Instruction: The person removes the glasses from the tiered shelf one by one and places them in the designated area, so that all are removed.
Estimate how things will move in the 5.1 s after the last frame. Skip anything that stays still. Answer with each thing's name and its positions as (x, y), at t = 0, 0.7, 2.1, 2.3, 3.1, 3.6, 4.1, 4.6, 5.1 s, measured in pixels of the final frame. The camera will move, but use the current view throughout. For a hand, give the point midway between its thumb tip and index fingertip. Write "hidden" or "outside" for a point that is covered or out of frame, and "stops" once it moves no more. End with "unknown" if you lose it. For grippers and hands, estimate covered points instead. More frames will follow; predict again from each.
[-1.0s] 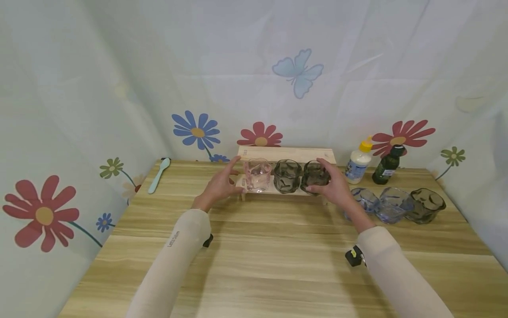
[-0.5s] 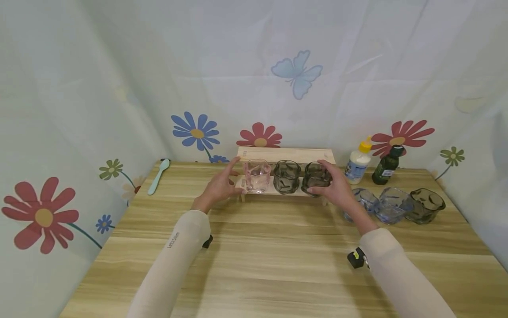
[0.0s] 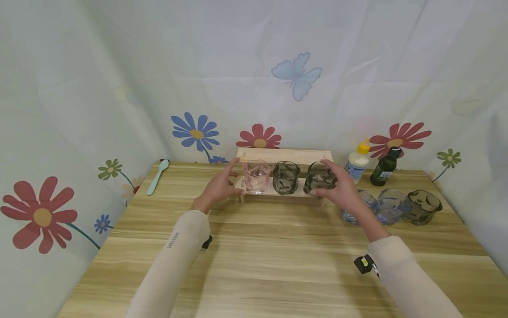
smoky gray faceted glass: (320, 179) (338, 199) (364, 229) (366, 230) (367, 230) (370, 234) stops
right hand: (310, 175) (327, 193) (353, 227) (355, 228) (357, 228) (363, 208) (330, 188) (303, 180) (289, 174)

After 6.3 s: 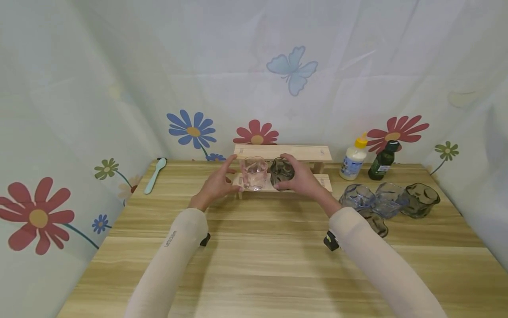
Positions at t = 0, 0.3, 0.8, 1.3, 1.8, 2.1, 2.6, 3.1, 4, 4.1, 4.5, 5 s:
smoky gray faceted glass: (283, 173) (282, 174) (290, 174) (307, 172) (337, 176) (359, 184) (388, 195) (407, 207) (403, 226) stops
right hand: (272, 169) (272, 170) (278, 170) (296, 168) (325, 172) (346, 177) (373, 187) (391, 199) (387, 219) stops

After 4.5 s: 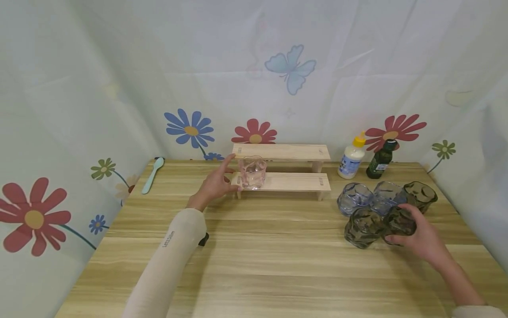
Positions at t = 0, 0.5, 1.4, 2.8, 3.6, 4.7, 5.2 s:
right hand: (384, 219) (386, 218) (362, 186) (272, 171) (252, 169) (243, 168) (243, 169)

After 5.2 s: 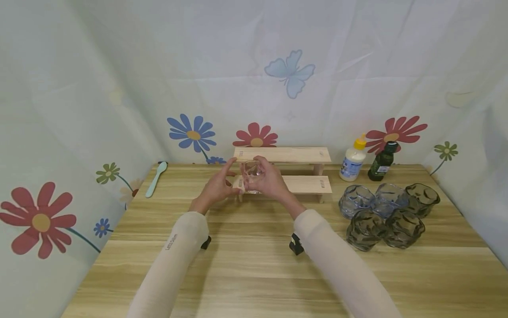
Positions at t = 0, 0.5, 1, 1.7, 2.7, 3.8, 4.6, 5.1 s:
pink faceted glass: (254, 177) (255, 177) (263, 176) (279, 174) (340, 179) (415, 195) (450, 218) (442, 225)
right hand: (244, 172) (247, 174) (253, 170) (269, 168) (327, 172) (401, 184) (439, 206) (430, 215)

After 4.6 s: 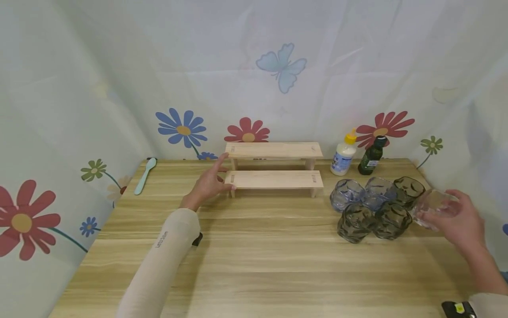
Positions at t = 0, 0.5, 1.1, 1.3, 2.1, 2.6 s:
pink faceted glass: (435, 210) (428, 217) (423, 216) stops
right hand: (425, 199) (417, 207) (411, 208) stops

